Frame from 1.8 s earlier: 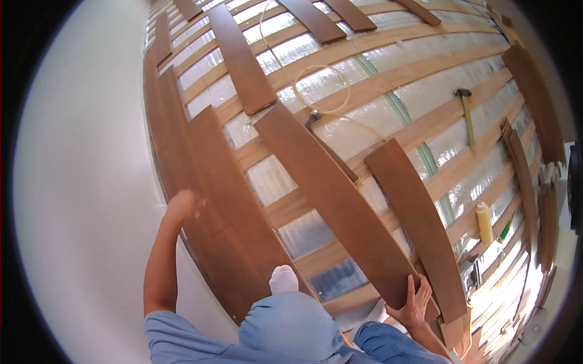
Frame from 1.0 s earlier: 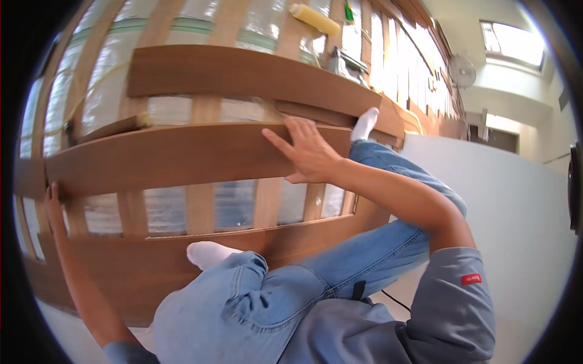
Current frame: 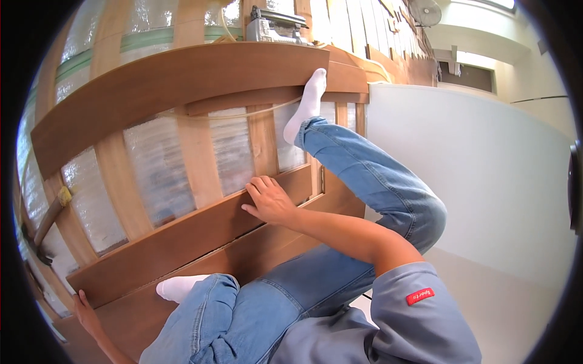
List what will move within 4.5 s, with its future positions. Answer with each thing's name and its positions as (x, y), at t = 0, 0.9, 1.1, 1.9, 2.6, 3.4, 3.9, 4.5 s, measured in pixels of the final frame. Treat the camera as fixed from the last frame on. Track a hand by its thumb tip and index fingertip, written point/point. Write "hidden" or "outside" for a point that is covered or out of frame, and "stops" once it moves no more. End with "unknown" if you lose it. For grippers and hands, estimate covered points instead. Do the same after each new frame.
long brown floor plank: (196, 235) (198, 236) (201, 236) (176, 234) (182, 236) stops
claw hammer with wooden handle: (49, 220) (49, 220) (49, 220) (49, 220) (45, 217) (240, 151) (266, 155) (262, 157)
left hand: (79, 291)/(80, 297) (95, 285)/(94, 295) (99, 285)/(95, 292) (109, 285)/(99, 286) (107, 283)/(100, 286) (105, 290)/(98, 289) (103, 295)/(98, 294) (103, 294)/(95, 295)
right hand: (246, 206)/(250, 187) (258, 201)/(263, 187) (246, 221)/(250, 210) (250, 213)/(261, 205) (47, 228)/(42, 218) (232, 163)/(225, 148) (257, 164)/(255, 153) (255, 165)/(245, 158)

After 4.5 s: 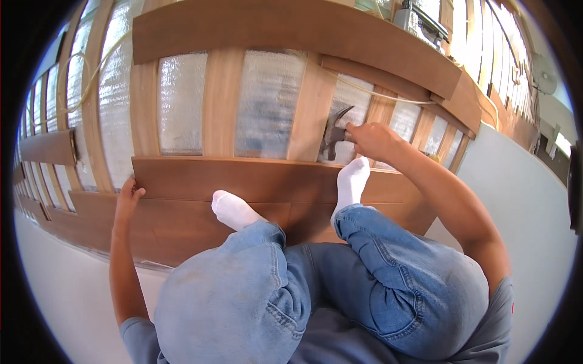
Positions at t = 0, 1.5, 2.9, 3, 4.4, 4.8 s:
claw hammer with wooden handle: (369, 139) (371, 144) (392, 122) (386, 119) (122, 106) (124, 132)
left hand: (144, 187)/(135, 185) (150, 192)/(139, 185) (141, 182)/(144, 186) (141, 178)/(144, 184) (199, 180)/(190, 163) (204, 181)/(197, 165)
right hand: (361, 143)/(354, 132) (355, 149)/(347, 133) (369, 126)/(368, 113) (366, 125)/(366, 111) (119, 129)/(118, 126) (127, 157)/(130, 155)

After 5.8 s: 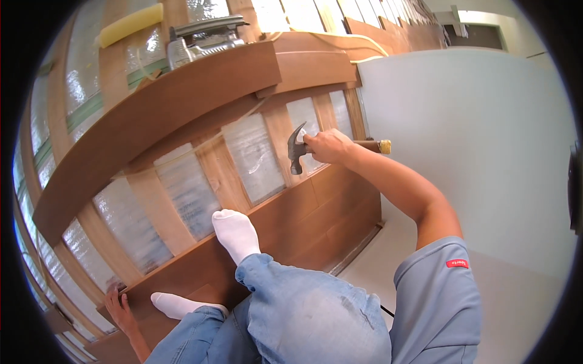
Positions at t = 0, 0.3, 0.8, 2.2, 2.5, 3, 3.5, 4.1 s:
long brown floor plank: (141, 114) (141, 114) (141, 114) (141, 114) (141, 114) (141, 114) (153, 138) (176, 186)
claw hammer with wooden handle: (335, 147) (325, 144) (320, 150) (328, 231) (331, 230) (329, 240) stops
left hand: (121, 296)/(113, 288) (119, 294)/(114, 288) (119, 295)/(114, 290) (101, 261)/(95, 254) (91, 290)/(86, 284) (113, 274)/(104, 263) (116, 183)/(104, 127) (142, 225)/(138, 173)
right hand: (314, 149)/(312, 144) (302, 147)/(301, 143) (296, 158)/(291, 154) (328, 212)/(328, 218) (330, 212)/(330, 221) (313, 143)/(315, 146) (282, 58)/(280, 63) (215, 56)/(196, 37)

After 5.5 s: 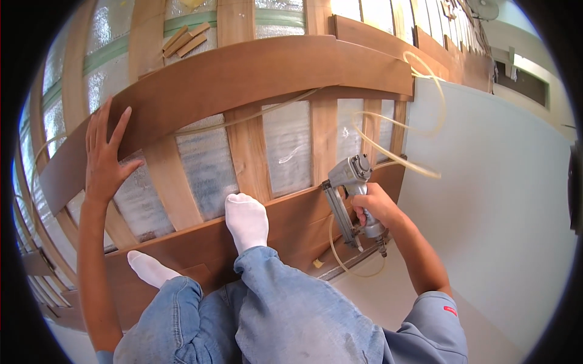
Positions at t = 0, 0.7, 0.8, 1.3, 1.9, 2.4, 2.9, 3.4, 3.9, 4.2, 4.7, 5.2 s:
long brown floor plank: (196, 86) (178, 96) stops
silver pneumatic nail gun: (355, 200) (357, 196) (358, 196) (363, 195) (267, 151) (293, 128) (350, 159) (331, 141) (327, 144) (327, 144) (327, 144) hidden
pale yellow air hose: (433, 123) (412, 107) (412, 105) (402, 93) (408, 111) (395, 62) (400, 72) (412, 55) stops
left hand: (128, 157)/(127, 108) (171, 264)/(169, 249) (171, 263)/(167, 248) (178, 260)/(174, 247) (239, 236)/(237, 212) (247, 259)/(234, 244) (153, 216)/(150, 205) (106, 235)/(102, 225) (109, 141)/(111, 124) outside outside outside
right hand: (355, 202)/(359, 206) (357, 196)/(362, 200) (357, 196)/(360, 199) (361, 196)/(359, 198) (278, 157)/(251, 138) (339, 124)/(321, 106) (343, 189)/(352, 145) (323, 164)/(319, 136) (357, 130)/(358, 112) (371, 37)/(373, 36) (376, 22)/(380, 18) (367, 23)/(376, 18)

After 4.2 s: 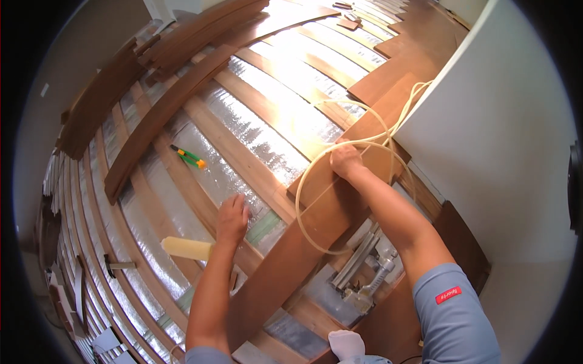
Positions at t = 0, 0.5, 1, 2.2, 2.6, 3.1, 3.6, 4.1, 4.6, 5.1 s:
red and yellow nail box: (353, 17) (353, 17) (353, 17) (353, 17) (353, 17) (353, 17) (356, 21) (351, 22) (329, 48) (293, 103)
left hand: (247, 208)/(242, 194) (250, 188)/(241, 174) (247, 201)/(238, 188) (289, 70)/(283, 60) (295, 73)/(288, 62) (294, 73)/(286, 63) (295, 75)/(286, 65) (295, 74)/(287, 63) (295, 69)/(288, 60) (289, 64)/(284, 58)
right hand: (332, 154)/(333, 150) (322, 138)/(321, 130) (319, 148)/(319, 134) (349, 88)/(347, 100) (357, 32)/(364, 31) (348, 32)/(354, 37) (358, 33)/(368, 30) (353, 33)/(363, 33) (329, 68)/(340, 64) (299, 127)/(304, 120)

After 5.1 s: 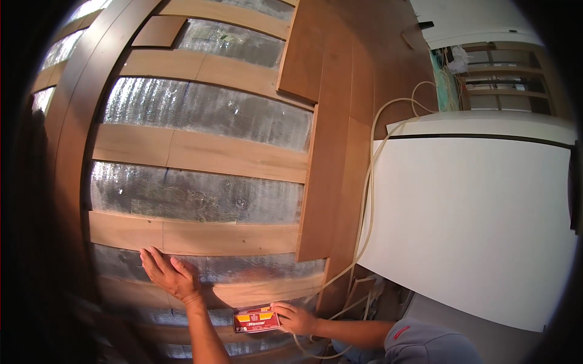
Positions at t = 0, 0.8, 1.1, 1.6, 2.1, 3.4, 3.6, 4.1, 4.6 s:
silver pneumatic nail gun: hidden hidden hidden hidden (362, 318) (362, 318) (362, 318) (364, 324) (367, 358)
pale yellow air hose: (364, 237) (364, 237) (364, 237) (364, 237) (364, 237) (355, 317) (347, 314) (333, 317) (381, 328)
red and yellow nail box: (257, 319) (255, 322) (255, 322) (257, 318) (246, 321) (268, 332) stops
gray strip of nails: hidden hidden hidden hidden hidden outside (337, 363) (348, 356) (357, 359)
left hand: (171, 258)/(149, 246) (165, 251)/(144, 241) (162, 258)/(142, 248) (255, 326)/(253, 319) (250, 320)/(248, 313) outside outside (348, 356)/(346, 356) (357, 359)/(354, 359)
right hand: (278, 321)/(275, 313) (299, 300)/(297, 296) (294, 300)/(292, 296) (293, 291)/(293, 289) (288, 294)/(288, 291) (385, 331)/(382, 335) (373, 316)/(366, 322) (372, 321)/(358, 329) (374, 357)/(374, 356)

